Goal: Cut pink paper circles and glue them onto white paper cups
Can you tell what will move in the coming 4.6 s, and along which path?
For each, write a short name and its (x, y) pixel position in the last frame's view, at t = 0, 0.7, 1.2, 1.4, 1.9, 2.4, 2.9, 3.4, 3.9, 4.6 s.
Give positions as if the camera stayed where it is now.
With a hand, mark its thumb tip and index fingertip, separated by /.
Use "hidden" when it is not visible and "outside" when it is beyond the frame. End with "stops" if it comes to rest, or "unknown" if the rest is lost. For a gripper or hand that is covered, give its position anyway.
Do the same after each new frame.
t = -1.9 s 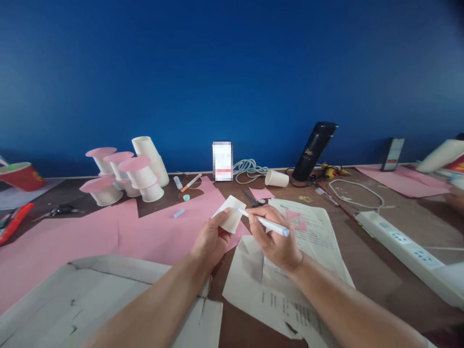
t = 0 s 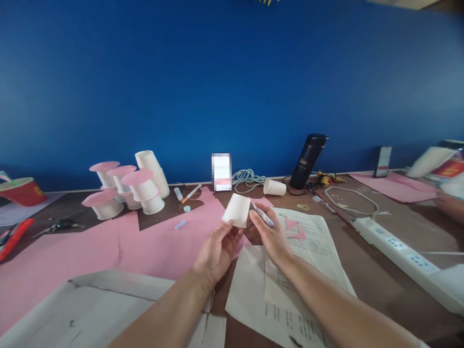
white marker with pale purple end: (263, 216) (265, 230) (261, 232) (262, 233) (263, 230) (267, 229) (261, 230) (262, 229) (263, 227) (266, 225)
left hand: (233, 222)/(234, 219) (232, 219)/(234, 218) (243, 224)/(246, 221) (242, 224)/(246, 222) (240, 225)/(245, 224) (240, 223)/(245, 227) (240, 223)/(246, 224) (238, 221)/(243, 222) stops
right hand: (252, 211)/(254, 205) (252, 227)/(246, 216) (249, 230)/(242, 223) (249, 230)/(242, 223) (251, 228)/(246, 223) (253, 227)/(248, 219) (249, 228)/(244, 222) (249, 227)/(245, 223) (250, 226)/(246, 223) (252, 224)/(247, 223)

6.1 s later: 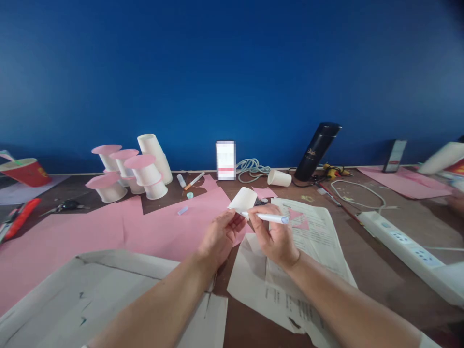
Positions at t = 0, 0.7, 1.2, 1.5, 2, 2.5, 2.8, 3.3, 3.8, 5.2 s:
white marker with pale purple end: (267, 217) (271, 206) (274, 203) (267, 215) (266, 217) (266, 218) (269, 219) (267, 216) (266, 216) (270, 215)
left hand: (234, 208)/(237, 209) (237, 210)/(240, 211) (244, 213)/(247, 214) (240, 209)/(243, 210) (242, 209)/(244, 211) (242, 210)/(243, 212) (241, 209)/(242, 213) (240, 209)/(242, 212) (238, 209)/(240, 212) (236, 209)/(239, 211)
right hand: (254, 215)/(250, 212) (260, 199)/(259, 196) (264, 198)/(266, 192) (257, 213)/(251, 205) (255, 214)/(250, 208) (255, 215)/(249, 209) (257, 215)/(251, 209) stops

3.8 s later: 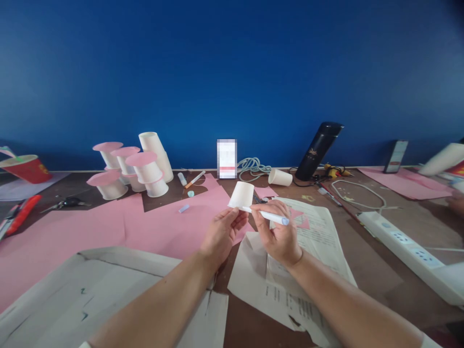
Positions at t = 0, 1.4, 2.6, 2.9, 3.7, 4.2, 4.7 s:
white paper cup: (242, 195) (244, 197) (244, 197) (243, 197) (251, 199) (243, 196) (243, 195)
white marker with pale purple end: (268, 215) (271, 213) (270, 215) (284, 213) (275, 201) (273, 215) (267, 216)
right hand: (256, 214)/(252, 210) (259, 211)/(255, 207) (259, 213)/(254, 211) (271, 204)/(268, 195) (267, 195)/(266, 191) (259, 212)/(255, 202) (255, 214)/(250, 208)

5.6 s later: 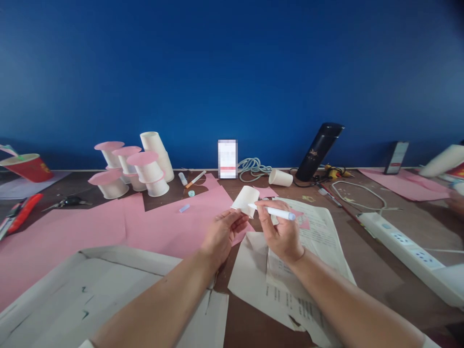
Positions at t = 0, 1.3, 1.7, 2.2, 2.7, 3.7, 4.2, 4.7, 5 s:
white marker with pale purple end: (274, 211) (275, 213) (274, 213) (278, 203) (283, 198) (271, 211) (272, 213) (276, 209) (284, 205)
right hand: (261, 209)/(257, 205) (261, 211)/(256, 209) (260, 212)/(256, 208) (265, 195)/(261, 193) (275, 192)/(273, 187) (258, 211)/(254, 208) (258, 211)/(254, 209) (261, 208)/(258, 209) (270, 199)/(268, 196)

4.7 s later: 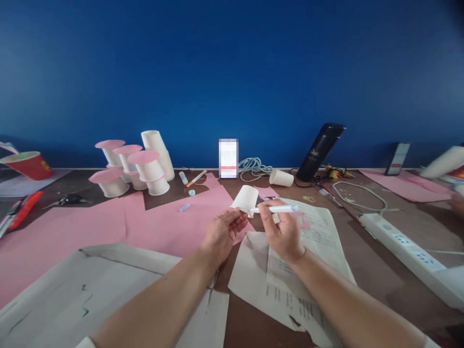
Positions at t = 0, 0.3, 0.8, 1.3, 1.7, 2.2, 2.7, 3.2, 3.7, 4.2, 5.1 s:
white paper cup: (246, 199) (246, 199) (253, 201) (245, 198) (245, 198) (245, 199) (245, 200) (247, 198) (255, 202) (242, 195) (244, 197)
white marker with pale purple end: (276, 209) (284, 205) (273, 204) (276, 209) (272, 211) (274, 211) (275, 209) (287, 203) (276, 206) (281, 209) (272, 214)
left hand: (238, 209)/(239, 210) (236, 208)/(238, 209) (247, 212)/(248, 215) (238, 208)/(240, 210) (238, 209)/(241, 210) (238, 208)/(241, 210) (236, 208)/(238, 209) (236, 209)/(236, 210) (242, 209)/(244, 212) (235, 206)/(236, 207) (237, 206)/(238, 208)
right hand: (262, 208)/(259, 209) (271, 199)/(268, 196) (261, 198)/(262, 197) (265, 207)/(259, 201) (260, 209)/(255, 206) (261, 209)/(256, 207) (263, 208)/(259, 207) (275, 196)/(272, 195) (263, 198)/(261, 197) (269, 206)/(263, 200) (260, 212)/(253, 207)

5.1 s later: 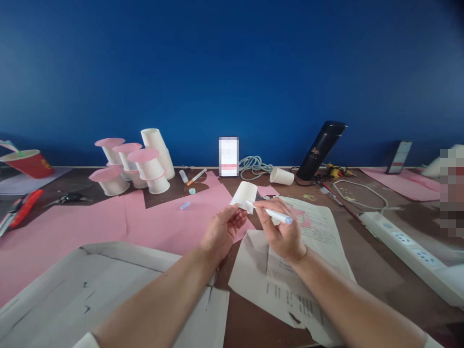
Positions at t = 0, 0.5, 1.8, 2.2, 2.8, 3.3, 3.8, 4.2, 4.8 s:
white paper cup: (244, 195) (244, 195) (245, 196) (245, 196) (246, 198) (246, 198) (243, 191) (253, 201) (256, 202)
white marker with pale purple end: (273, 213) (279, 211) (270, 214) (271, 214) (270, 214) (274, 216) (277, 203) (275, 196) (279, 197)
left hand: (237, 205)/(239, 206) (236, 205)/(238, 206) (242, 207)/(245, 211) (243, 206)/(246, 213) (245, 207)/(248, 213) (245, 207)/(246, 213) (245, 205)/(246, 209) (257, 219)/(258, 224) (240, 204)/(240, 210)
right hand: (260, 211)/(254, 206) (265, 209)/(259, 203) (259, 213)/(253, 207) (259, 213)/(254, 207) (258, 213)/(252, 207) (261, 210)/(256, 201) (265, 197)/(266, 192) (268, 195)/(269, 188) (268, 197)/(272, 186)

